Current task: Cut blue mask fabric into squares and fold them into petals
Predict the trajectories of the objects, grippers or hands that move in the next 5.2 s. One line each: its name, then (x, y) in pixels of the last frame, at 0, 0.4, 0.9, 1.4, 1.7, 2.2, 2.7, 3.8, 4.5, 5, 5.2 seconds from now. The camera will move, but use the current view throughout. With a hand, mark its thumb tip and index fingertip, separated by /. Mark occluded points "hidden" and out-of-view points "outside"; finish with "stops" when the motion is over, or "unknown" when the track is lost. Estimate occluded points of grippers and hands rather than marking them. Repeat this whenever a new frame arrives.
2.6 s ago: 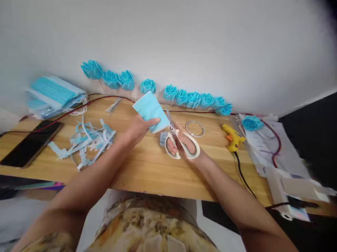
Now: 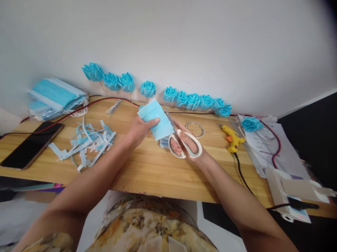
blue mask fabric piece: (156, 119) (156, 119) (152, 117) (154, 120) (154, 119) (157, 123) (157, 124) (158, 124) (159, 125) stops
left hand: (161, 119)/(156, 111) (161, 119)/(156, 111) (153, 108)/(157, 109) (158, 114)/(157, 112) (156, 113)/(157, 110) (161, 117)/(159, 115) (164, 123)/(162, 119) (163, 122)/(161, 118) (160, 117)/(160, 119) (164, 120)/(162, 123) (163, 120)/(162, 124)
right hand: (179, 131)/(167, 118) (178, 132)/(167, 119) (177, 133)/(166, 121) (179, 135)/(164, 122) (179, 134)/(163, 123) (179, 132)/(165, 123) (179, 133)/(163, 124) (177, 134)/(167, 120) (179, 133)/(165, 122) (180, 132)/(167, 120) (180, 133)/(168, 119)

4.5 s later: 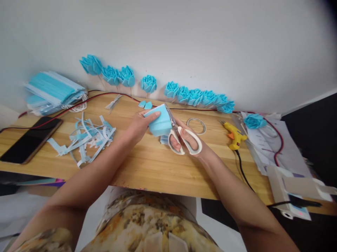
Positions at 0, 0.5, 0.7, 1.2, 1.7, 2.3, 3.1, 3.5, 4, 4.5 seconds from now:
white-handled scissors: (179, 134) (180, 133) (180, 133) (180, 134) (180, 133) (181, 132) (205, 127) (206, 132) (216, 133) (216, 133)
blue mask fabric piece: (160, 120) (161, 122) (161, 122) (161, 123) (162, 126) (162, 124) (161, 123) (164, 128) (166, 133) (169, 138)
left hand: (161, 112)/(161, 114) (165, 116)/(163, 119) (164, 115)/(162, 120) (165, 118)/(161, 120) (168, 121)/(164, 122) (166, 119)/(163, 122) (162, 114)/(158, 117) (166, 119)/(163, 120) (172, 123)/(168, 126) (174, 129)/(169, 134)
right hand: (181, 129)/(166, 117) (182, 128)/(168, 116) (182, 129)/(169, 115) (181, 129)/(169, 114) (185, 127)/(167, 119) (183, 128)/(167, 117) (201, 129)/(206, 119) (206, 127)/(209, 119) (171, 119)/(173, 122) (176, 125)/(177, 131)

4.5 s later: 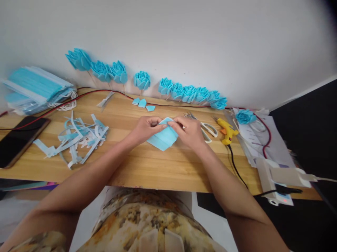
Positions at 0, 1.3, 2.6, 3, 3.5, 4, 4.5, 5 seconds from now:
blue mask fabric piece: (163, 135) (167, 115) (166, 116) (166, 116) (184, 106) (177, 111) (156, 118) (155, 119)
blue mask fabric piece: hidden hidden hidden hidden (135, 101) (143, 113) stops
left hand: (168, 126)/(163, 131) (155, 110)/(152, 114) (155, 110)/(150, 117) (152, 106)/(150, 115) (131, 94)/(132, 98) (154, 109)/(156, 114) (155, 109)/(157, 111) (157, 111)/(158, 115)
right hand: (169, 122)/(172, 128) (181, 111)/(183, 118) (180, 112)/(183, 119) (181, 111)/(181, 119) (195, 104)/(192, 108) (187, 108)/(187, 109) (166, 127)/(158, 129) (163, 130)/(154, 131)

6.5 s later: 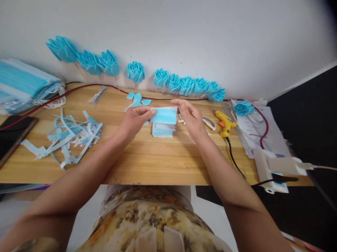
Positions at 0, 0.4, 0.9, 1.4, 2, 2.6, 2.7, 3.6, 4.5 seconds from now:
blue mask fabric piece: (164, 115) (164, 114) (166, 115) (164, 122) (168, 114) (162, 114) (163, 114) (165, 120) (162, 126)
left hand: (158, 111)/(155, 117) (159, 111)/(155, 119) (161, 113)/(158, 118) (162, 119)/(164, 120) (163, 115)/(161, 116) (158, 111)/(157, 114) (158, 111)/(157, 115) (162, 120)/(161, 125) (163, 120)/(162, 124)
right hand: (179, 105)/(170, 103) (171, 110)/(174, 115) (173, 108)/(176, 116) (165, 117)/(165, 122) (161, 121)/(163, 101) (167, 116)/(169, 99) (168, 115)/(170, 98) (169, 112)/(168, 116) (163, 119)/(162, 121)

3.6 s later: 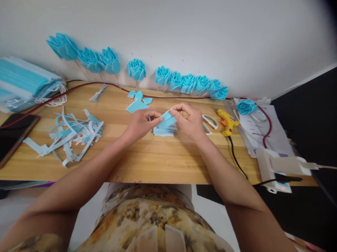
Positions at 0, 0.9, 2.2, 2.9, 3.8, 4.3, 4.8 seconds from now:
left hand: (164, 118)/(162, 123) (165, 119)/(163, 123) (163, 117)/(163, 122) (161, 115)/(160, 117) (166, 122)/(163, 127) (167, 123)/(162, 128) (165, 119)/(160, 125)
right hand: (171, 111)/(170, 114) (165, 117)/(163, 119) (170, 120)/(167, 127) (165, 120)/(168, 121) (175, 108)/(173, 113) (176, 108)/(174, 112) (173, 111)/(167, 111)

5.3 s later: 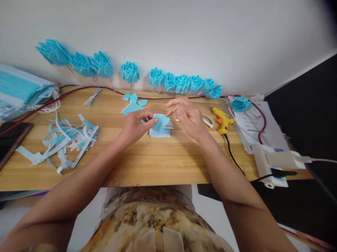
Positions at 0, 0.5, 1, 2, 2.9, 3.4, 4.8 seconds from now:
blue mask fabric piece: (161, 122) (161, 122) (160, 122) (159, 116) (162, 118) (162, 127) (156, 115)
left hand: (159, 119)/(155, 124) (158, 121)/(157, 127) (156, 118)/(156, 122) (159, 115)/(154, 119) (159, 112)/(155, 118) (164, 120)/(160, 125) (153, 111)/(149, 118)
right hand: (176, 109)/(166, 118) (162, 124)/(161, 131) (159, 126)/(166, 127) (164, 110)/(168, 119) (169, 109)/(168, 115) (159, 117)/(159, 117) (164, 118)/(161, 102)

